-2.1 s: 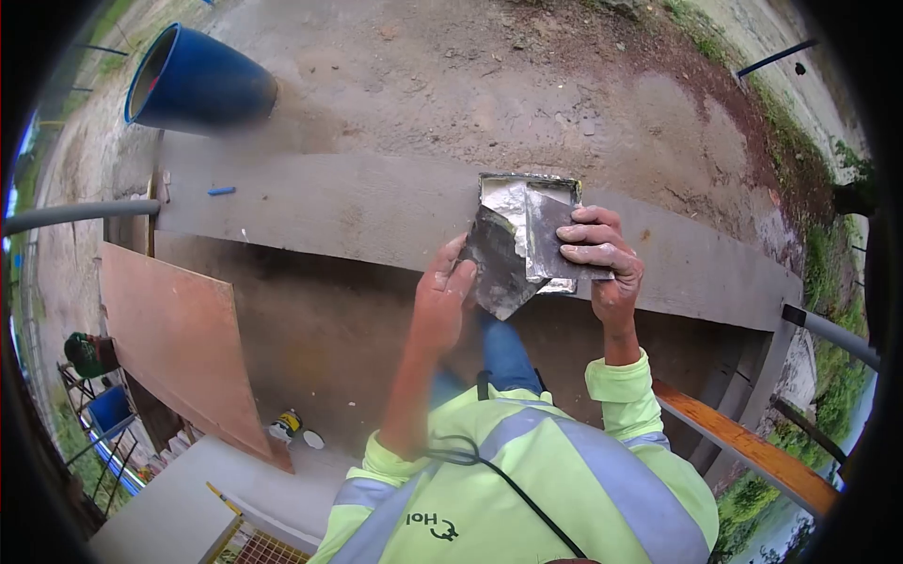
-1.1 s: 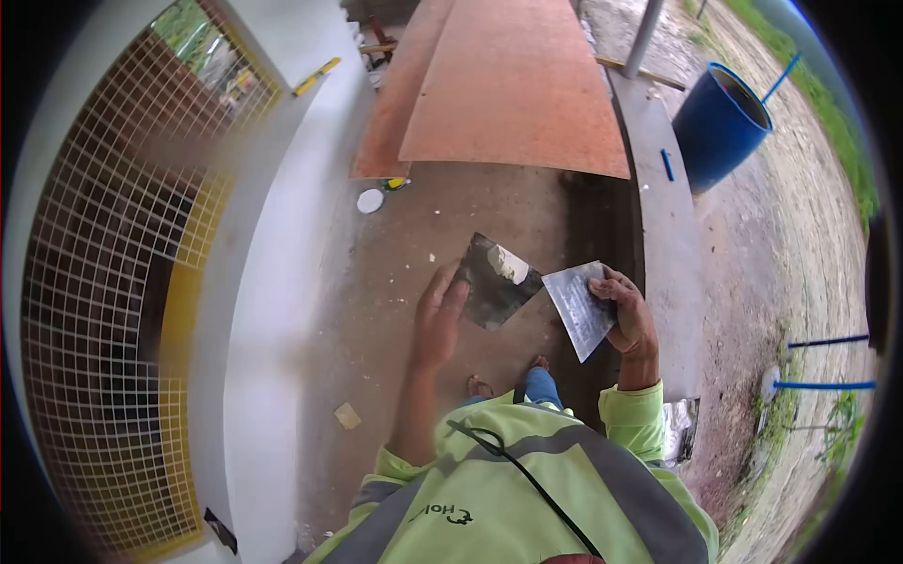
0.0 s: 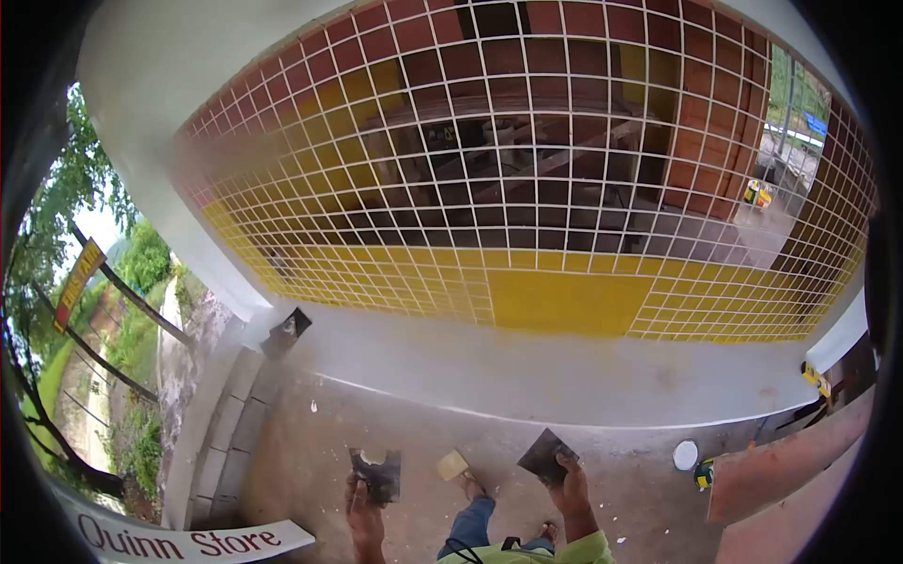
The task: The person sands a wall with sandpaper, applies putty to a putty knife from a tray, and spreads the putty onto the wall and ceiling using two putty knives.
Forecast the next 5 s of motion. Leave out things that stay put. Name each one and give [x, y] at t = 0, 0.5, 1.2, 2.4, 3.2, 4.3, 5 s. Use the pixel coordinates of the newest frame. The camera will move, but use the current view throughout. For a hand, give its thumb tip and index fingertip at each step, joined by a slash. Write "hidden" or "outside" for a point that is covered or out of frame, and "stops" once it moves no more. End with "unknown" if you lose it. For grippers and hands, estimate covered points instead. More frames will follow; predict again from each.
dark metal putty knife: [375, 474] [373, 343] [367, 311] [361, 339] [292, 344] [298, 363] [314, 382]
gray metal putty knife: [547, 457] [496, 345] [412, 281] [363, 334] [443, 27] [426, 16] [413, 13]
left hand: [359, 479]/[363, 468] [358, 352]/[364, 345] [345, 317]/[351, 313] [341, 344]/[348, 339] [278, 341]/[291, 339] [282, 369]/[290, 367] [297, 389]/[303, 384]
right hand: [562, 454]/[556, 445] [507, 343]/[502, 337] [422, 289]/[418, 278] [375, 340]/[364, 330] [447, 35]/[442, 34] [429, 13]/[423, 11] [419, 12]/[417, 7]

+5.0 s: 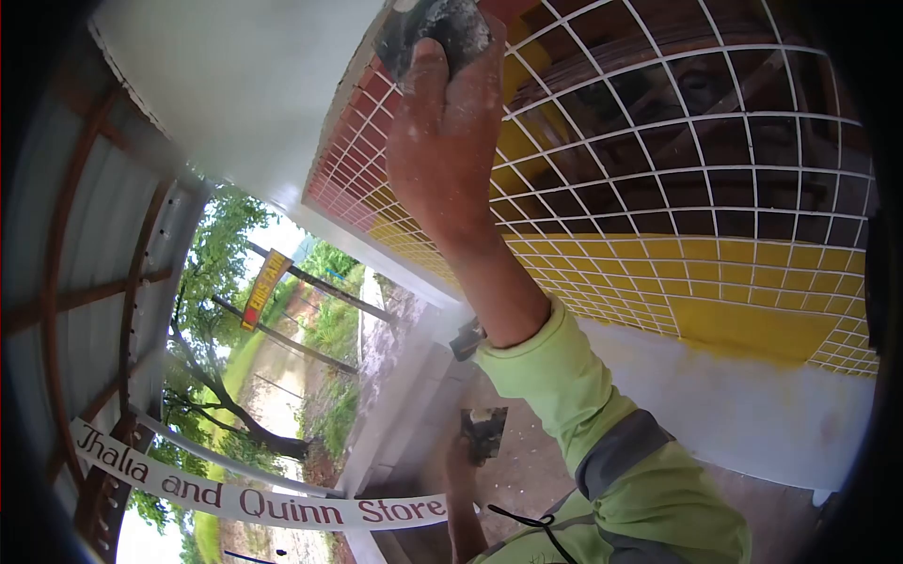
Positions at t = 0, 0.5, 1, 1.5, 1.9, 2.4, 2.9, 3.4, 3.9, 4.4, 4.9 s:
dark metal putty knife: [483, 431] [484, 436] [481, 436] [484, 424] [488, 426] [485, 426] [491, 421] [492, 418] [470, 387] [493, 377] [487, 372]
gray metal putty knife: [430, 34] [456, 23] [408, 36] [441, 52] [421, 24] [439, 34] [435, 37] [383, 39] [512, 329] [490, 363] [503, 380]
left hand: [464, 440]/[472, 431] [467, 445]/[474, 434] [464, 446]/[471, 434] [466, 431]/[477, 423] [471, 434]/[479, 425] [469, 435]/[477, 426] [474, 430]/[484, 420] [473, 425]/[483, 414] [451, 398]/[459, 386] [474, 389]/[475, 377] [464, 381]/[470, 372]
right hand: [437, 31]/[433, 17] [472, 14]/outside [374, 29]/outside [428, 68]/[439, 39] [420, 12]/outside [415, 46]/[421, 18] [422, 48]/[435, 19] [364, 40]/[384, 9] [525, 335]/[515, 319] [522, 380]/[494, 363] [522, 378]/[504, 370]

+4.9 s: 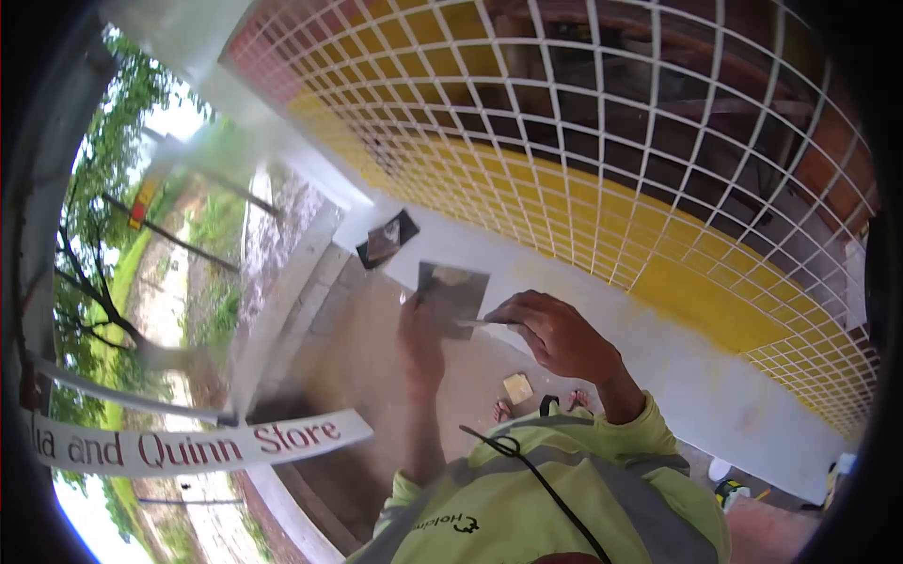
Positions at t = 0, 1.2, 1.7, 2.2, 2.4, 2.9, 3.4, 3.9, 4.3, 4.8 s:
dark metal putty knife: [451, 299] [398, 328] [407, 328] [430, 328] [434, 330] [436, 332] [433, 334] [435, 336] [443, 342] [449, 347]
left hand: [423, 309]/[425, 295] [374, 338]/[383, 322] [382, 342]/[390, 329] [402, 342]/[410, 327] [410, 341]/[417, 327] [413, 344]/[420, 332] [411, 346]/[414, 331] [411, 345]/[418, 329] [419, 351]/[429, 334] [425, 353]/[436, 339]

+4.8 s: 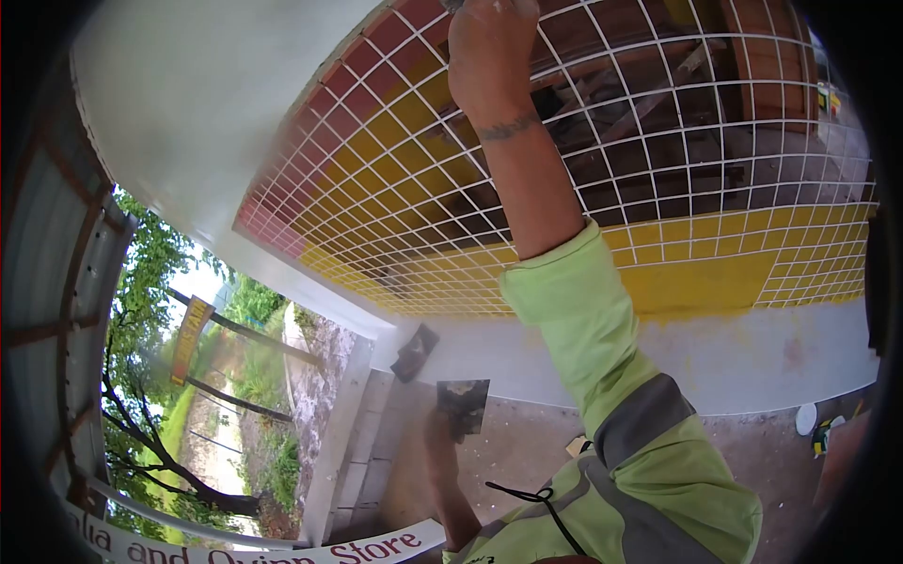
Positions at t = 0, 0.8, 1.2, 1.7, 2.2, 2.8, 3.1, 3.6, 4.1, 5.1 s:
dark metal putty knife: [463, 406] [457, 403] [464, 404] [471, 401] [475, 390] [504, 350] [492, 357] [472, 341] [486, 333] [434, 358]
gray metal putty knife: [454, 4] [324, 27] [483, 4] [458, 15] [445, 28] [514, 330] [496, 319] [509, 335] [502, 339] [498, 53]
left hand: [444, 414]/[452, 403] [440, 411]/[450, 399] [447, 409]/[455, 399] [454, 405]/[463, 395] [456, 394]/[466, 386] [474, 358]/[481, 337] [465, 361]/[470, 334] [451, 355]/[450, 341] [469, 346]/[469, 329] [417, 366]/[417, 349]
right hand: outside outside outside outside [461, 30]/[464, 6] [554, 341]/[524, 331] [527, 342]/[506, 324] [532, 342]/[508, 319] [523, 354]/[492, 335] [526, 72]/[520, 60]

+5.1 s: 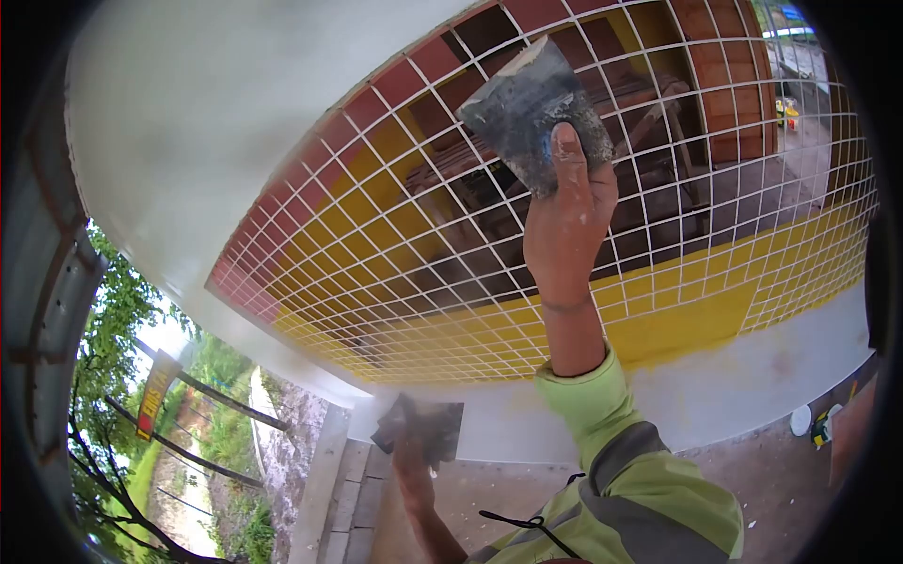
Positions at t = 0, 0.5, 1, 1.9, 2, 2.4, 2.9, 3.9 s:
dark metal putty knife: [435, 430] [448, 433] [450, 448] [448, 453] [446, 455] [439, 465] [428, 467] [493, 446]
gray metal putty knife: [533, 113] [490, 91] [528, 127] [469, 78] [469, 75] [514, 86] [538, 79] [447, 98]
left hand: [417, 439]/[414, 422] [430, 438]/[433, 426] [431, 451]/[441, 443] [430, 458]/[439, 447] [429, 461]/[437, 450] [422, 468]/[432, 459] [409, 475]/[413, 465] [475, 461]/[467, 446]
right hand: [563, 134]/[552, 121] [518, 100]/[520, 83] [564, 134]/[556, 115] [488, 81]/[493, 65] [492, 77]/[495, 62] [535, 105]/[541, 86] [549, 105]/[546, 82] [494, 95]/[477, 88]

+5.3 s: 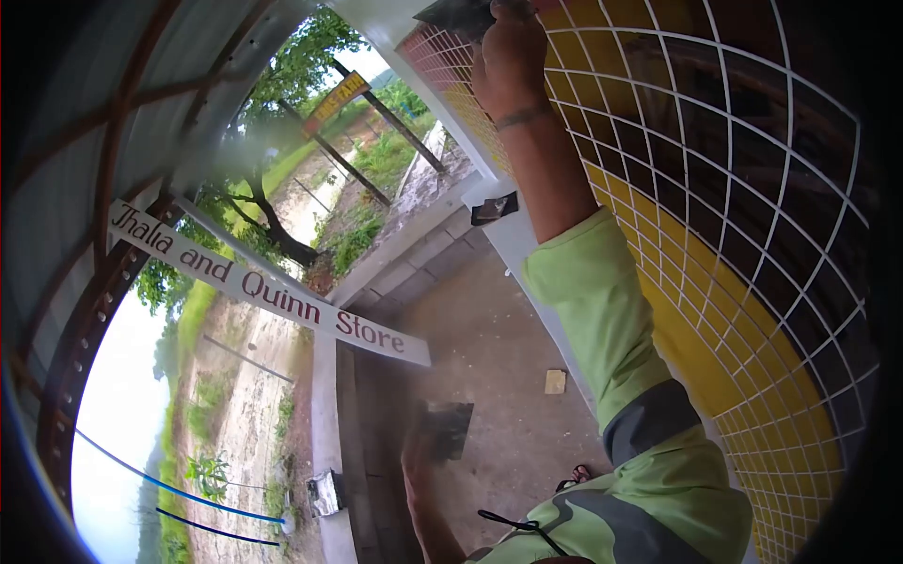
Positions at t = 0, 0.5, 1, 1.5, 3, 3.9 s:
gray metal putty knife: [463, 14] outside [482, 32] [475, 20] [475, 19] [456, 38]
right hand: outside outside [508, 26]/[501, 15] outside outside [479, 49]/[480, 28]

